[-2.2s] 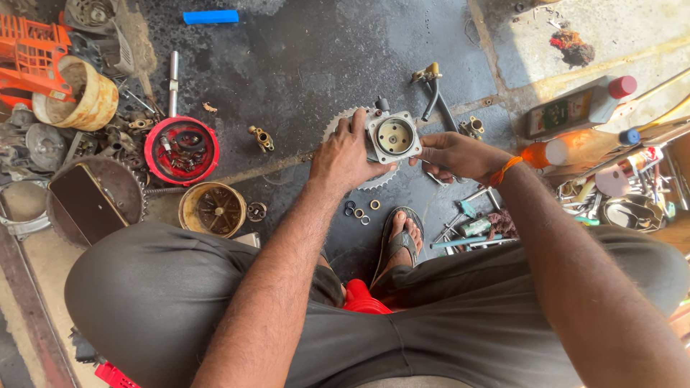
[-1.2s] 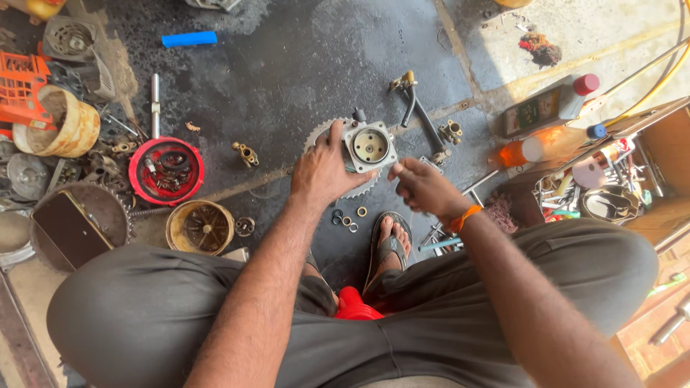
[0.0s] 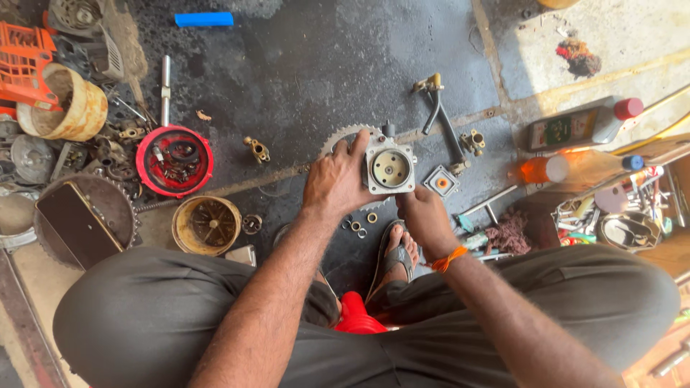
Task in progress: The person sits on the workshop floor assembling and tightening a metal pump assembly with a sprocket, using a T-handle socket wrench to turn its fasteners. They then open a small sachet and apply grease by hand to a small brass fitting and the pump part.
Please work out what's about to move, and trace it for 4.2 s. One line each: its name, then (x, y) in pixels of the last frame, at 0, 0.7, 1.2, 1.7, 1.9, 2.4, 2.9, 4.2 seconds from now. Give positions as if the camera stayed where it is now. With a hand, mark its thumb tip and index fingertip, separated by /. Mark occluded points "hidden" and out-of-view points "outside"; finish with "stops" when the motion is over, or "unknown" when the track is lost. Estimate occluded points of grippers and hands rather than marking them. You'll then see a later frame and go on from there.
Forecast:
metal pump assembly with sprocket: (385, 170) (383, 166) (384, 168) (384, 172) (384, 174) (380, 169) (382, 175) (368, 159)
left hand: (398, 194)/(359, 128) (390, 192)/(360, 131) (390, 196)/(363, 133) (397, 192)/(360, 135) (392, 199)/(361, 135) (397, 189)/(364, 133) (405, 195)/(350, 118) (373, 185)/(339, 110)
right hand: (402, 187)/(398, 208) (409, 183)/(406, 201) (413, 188)/(412, 199) (403, 191)/(409, 207) (398, 193)/(402, 209) (392, 183)/(390, 203) outside/(681, 198) (500, 212)/(503, 212)

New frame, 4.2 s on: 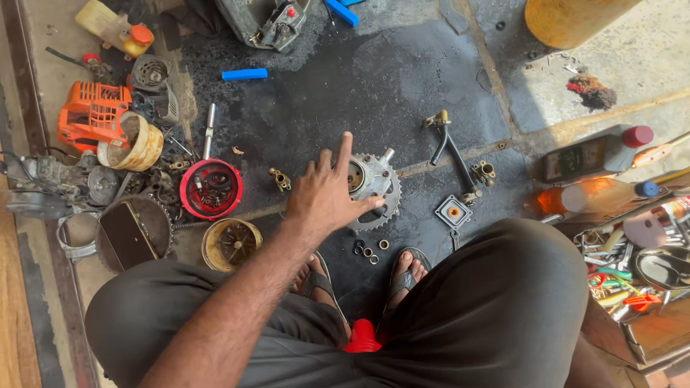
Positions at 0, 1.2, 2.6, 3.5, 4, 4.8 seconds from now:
T-handle socket wrench: hidden (421, 164) (327, 163) (430, 173) (413, 182) (506, 158)
left hand: (373, 207)/(343, 140) (392, 201)/(331, 160) (402, 204)/(339, 170) (401, 205)/(336, 169) (401, 201)/(336, 169) (403, 197)/(334, 169)
right hand: (517, 242)/(520, 243) (547, 50)/(523, 137) outside/(375, 65) (414, 198)/(417, 167) (410, 218)/(448, 145) (541, 90)/(530, 115)

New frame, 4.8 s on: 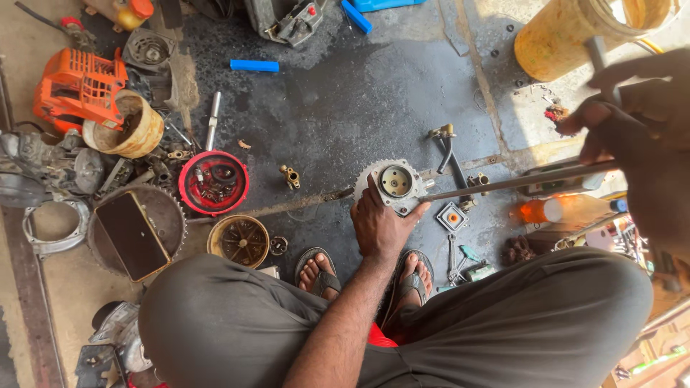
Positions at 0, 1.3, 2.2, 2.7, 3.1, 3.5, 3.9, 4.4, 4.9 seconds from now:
T-handle socket wrench: (561, 175) (513, 175) (509, 191) (540, 182) (519, 190) (500, 197) (473, 220) (513, 189) (503, 183)
left hand: (434, 202)/(367, 171) (431, 204)/(372, 160) (433, 205)/(375, 163) (435, 203)/(369, 155) (425, 205)/(368, 159) (418, 203)/(371, 162) (417, 206)/(372, 163) (423, 209)/(374, 163) (426, 202)/(375, 163)
right hand: (597, 121)/(578, 139) (503, 160)/(520, 109) (534, 172)/(554, 137) (561, 127)/(535, 118) (552, 132)/(516, 124) (515, 162)/(495, 143) (491, 224)/(465, 199) (565, 80)/(512, 179) (484, 133)/(467, 144)

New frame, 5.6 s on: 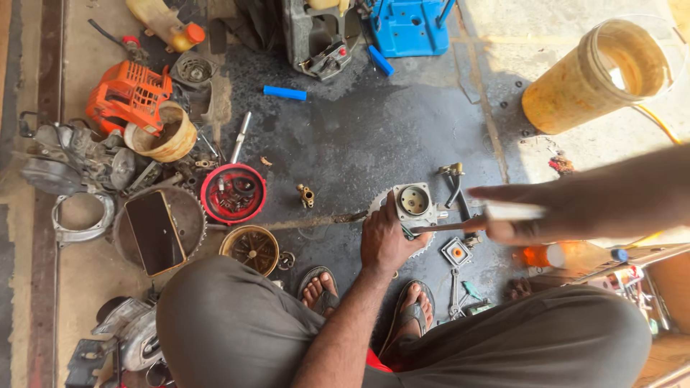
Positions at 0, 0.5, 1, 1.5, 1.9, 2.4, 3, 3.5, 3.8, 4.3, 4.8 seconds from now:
T-handle socket wrench: (480, 223) (518, 200) (518, 208) (524, 199) (523, 207) (514, 235) (479, 197) (486, 223) (511, 212) (531, 217) (548, 183)
left hand: (435, 230)/(391, 188) (436, 232)/(392, 185) (438, 227)/(392, 184) (437, 229)/(391, 185) (437, 227)/(392, 181) (443, 235)/(394, 186) (440, 240)/(401, 174) (440, 246)/(407, 179) (436, 250)/(408, 181) (432, 240)/(402, 182) (435, 239)/(399, 180)
right hand: (488, 209)/(507, 242) (529, 152)/(516, 149) (549, 224)/(533, 171) (561, 202)/(509, 161) (566, 220)/(597, 212) (521, 295)/(465, 243) (512, 233)/(448, 186) (531, 280)/(534, 225) (531, 260)/(540, 217) outside/(570, 225) outside/(603, 187)

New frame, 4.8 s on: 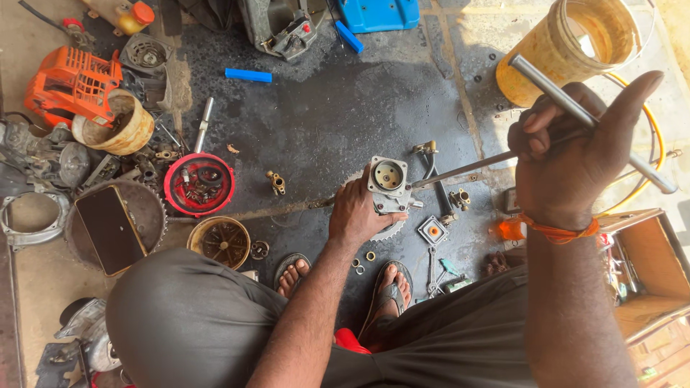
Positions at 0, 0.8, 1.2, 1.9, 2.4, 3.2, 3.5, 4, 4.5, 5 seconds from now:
T-handle socket wrench: (507, 156) (494, 161) (490, 160) (495, 140) (529, 122) (504, 137) (503, 130) (498, 137) (539, 134) (506, 176)
left hand: (406, 220)/(367, 162) (407, 219)/(369, 163) (408, 218)/(365, 167) (410, 218)/(364, 167) (409, 217)/(361, 169) stops
right hand: (655, 109)/(559, 157) (574, 114)/(510, 115) (511, 137)/(513, 142) (500, 138)/(541, 111) (595, 53)/(588, 95) (631, 88)/(540, 121) (502, 129)/(531, 110) (520, 80)/(545, 105) (650, 80)/(582, 119) (647, 146)/(557, 171)

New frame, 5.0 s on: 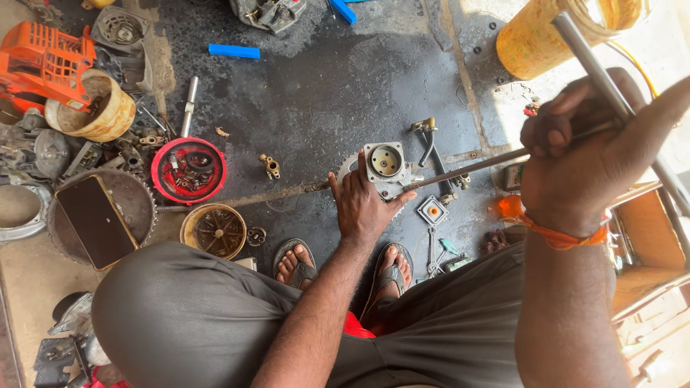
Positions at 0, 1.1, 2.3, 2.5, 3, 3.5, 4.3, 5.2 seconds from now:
T-handle socket wrench: (517, 154) (529, 152) (486, 145) (478, 164) (488, 155) (658, 210) (486, 257) hidden
left hand: (414, 197)/(359, 152) (413, 200)/(360, 149) (412, 199)/(365, 148) (414, 201)/(364, 151) (412, 200)/(359, 153) (407, 186)/(346, 145) (393, 172)/(344, 133) (358, 173)/(400, 136)
right hand: (676, 118)/(573, 148) (664, 104)/(551, 114) (478, 146)/(517, 106) (473, 159)/(522, 128) (535, 107)/(514, 101) outside (476, 235)/(472, 251) (447, 283)/(444, 279)

